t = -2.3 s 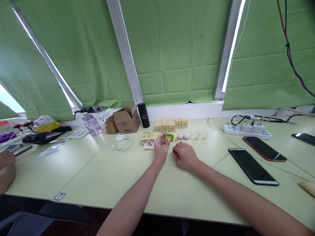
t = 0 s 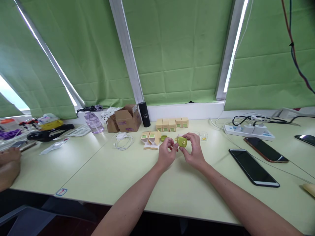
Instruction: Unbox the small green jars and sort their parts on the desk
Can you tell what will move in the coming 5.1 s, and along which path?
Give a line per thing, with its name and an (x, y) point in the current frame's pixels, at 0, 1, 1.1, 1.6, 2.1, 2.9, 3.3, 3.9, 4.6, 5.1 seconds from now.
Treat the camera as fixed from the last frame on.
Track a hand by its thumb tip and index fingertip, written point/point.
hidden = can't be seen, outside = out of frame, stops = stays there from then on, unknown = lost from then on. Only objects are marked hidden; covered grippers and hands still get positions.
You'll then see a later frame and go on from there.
left hand: (178, 143)/(174, 146) (179, 146)/(177, 141) (179, 146)/(177, 141) (178, 145)/(178, 143) (177, 144)/(177, 145) (178, 145)/(177, 146) (178, 145)/(176, 139) (179, 147)/(178, 137) (179, 146)/(179, 139) (180, 148)/(182, 140)
right hand: (182, 147)/(183, 138) (180, 147)/(181, 138) (180, 147)/(181, 138) (181, 147)/(180, 137) (179, 149)/(179, 139) (179, 149)/(178, 141) (181, 145)/(178, 136) (184, 146)/(180, 139) (184, 145)/(180, 139) (185, 144)/(180, 144)

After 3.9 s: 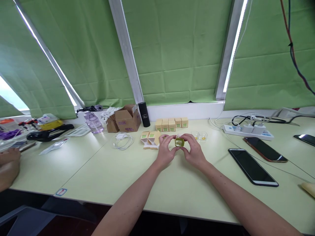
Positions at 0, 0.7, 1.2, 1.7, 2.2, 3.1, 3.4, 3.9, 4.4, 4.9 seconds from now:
green square jar lid: (180, 142) (179, 142) (180, 145) (180, 145) (180, 144) (179, 143) (179, 143) (170, 137) (164, 135) (163, 135)
left hand: (179, 147)/(178, 137) (179, 146)/(178, 138) (180, 148)/(181, 140) (180, 148)/(181, 141) (180, 147)/(180, 140) (178, 147)/(179, 139) (178, 147)/(179, 139) (170, 141)/(168, 134) (166, 137)/(162, 132) (165, 134)/(161, 132)
right hand: (183, 146)/(179, 138) (183, 145)/(180, 139) (185, 144)/(180, 144) (186, 144)/(182, 146) (184, 143)/(182, 146) (183, 144)/(181, 147) (183, 144)/(181, 147) (184, 144)/(181, 145) (177, 138)/(174, 140) (177, 139)/(175, 140)

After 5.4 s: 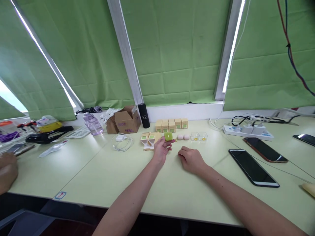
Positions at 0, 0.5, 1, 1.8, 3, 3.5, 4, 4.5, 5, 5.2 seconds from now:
left hand: (166, 135)/(167, 139) (169, 137)/(167, 140) (170, 137)/(171, 137) (171, 142)/(171, 138) (176, 140)/(176, 139) (174, 141)/(174, 136) (164, 143)/(168, 136) (162, 141)/(167, 136) (158, 142)/(164, 134) (158, 142)/(164, 133)

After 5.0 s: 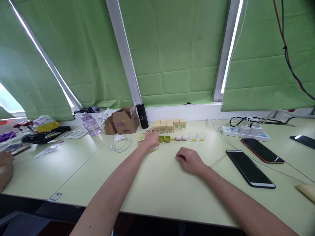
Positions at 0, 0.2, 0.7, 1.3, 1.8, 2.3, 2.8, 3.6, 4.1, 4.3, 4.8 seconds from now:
small tan carton with green label: (183, 124) (183, 124) (183, 124) (183, 124) (183, 124) (183, 124) (182, 123) (182, 121) (180, 150) stops
left hand: (156, 143)/(162, 134) (155, 143)/(162, 134) (171, 148)/(174, 142) (173, 155)/(175, 154) (172, 155)/(174, 153) (172, 155)/(174, 152) (172, 154)/(174, 152) (172, 154)/(174, 152) (171, 152)/(174, 149) stops
right hand: (181, 157)/(178, 160) (180, 157)/(178, 160) (180, 156)/(178, 160) (180, 156)/(178, 159) (187, 143)/(185, 142) (191, 125)/(188, 122) (185, 127)/(184, 118) (186, 123)/(185, 117) (184, 150)/(184, 139) (185, 157)/(184, 141) (186, 157)/(183, 143)

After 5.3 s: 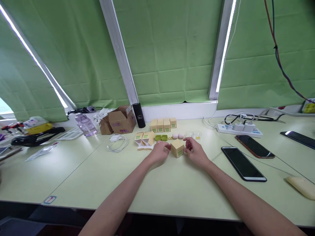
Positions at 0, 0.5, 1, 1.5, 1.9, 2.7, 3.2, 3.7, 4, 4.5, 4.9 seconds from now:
left hand: (168, 150)/(172, 150) (165, 150)/(169, 146) (177, 156)/(170, 140) (176, 151)/(171, 141) (173, 149)/(173, 143) (175, 150)/(176, 143) (179, 154)/(176, 144) (178, 156)/(177, 145) (176, 154)/(174, 143) (176, 154)/(176, 146) (177, 155)/(177, 141)
right hand: (185, 149)/(183, 142) (187, 147)/(183, 141) (187, 146)/(184, 140) (185, 144)/(185, 137) (180, 150)/(182, 140) (180, 150)/(184, 141) (180, 149)/(184, 141) (185, 147)/(184, 140) (186, 143)/(186, 137) (189, 145)/(182, 139) (191, 144)/(183, 139)

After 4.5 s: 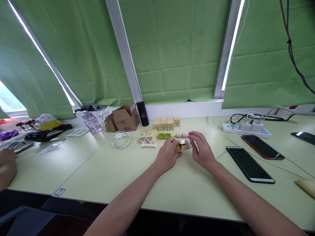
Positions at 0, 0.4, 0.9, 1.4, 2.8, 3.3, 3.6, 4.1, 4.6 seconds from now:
small tan carton with green label: (182, 146) (182, 146) (180, 145) (178, 145) (178, 145) (171, 138) stops
small clear jar with green lid: hidden (180, 146) (180, 145) (180, 145) (183, 146) (191, 141) (189, 146) (187, 151) (186, 151)
left hand: (179, 153)/(180, 144) (180, 153)/(181, 139) (180, 153)/(179, 137) (178, 152)/(177, 137) (175, 152)/(179, 139) (171, 145)/(168, 132) (171, 141)/(163, 130) (166, 136)/(165, 133) (167, 136)/(169, 134)
right hand: (193, 143)/(187, 137) (195, 143)/(187, 137) (190, 143)/(186, 141) (188, 149)/(183, 144) (187, 144)/(188, 146) (194, 136)/(195, 140) (190, 139)/(191, 143) (188, 144)/(187, 147) (186, 144)/(185, 142)

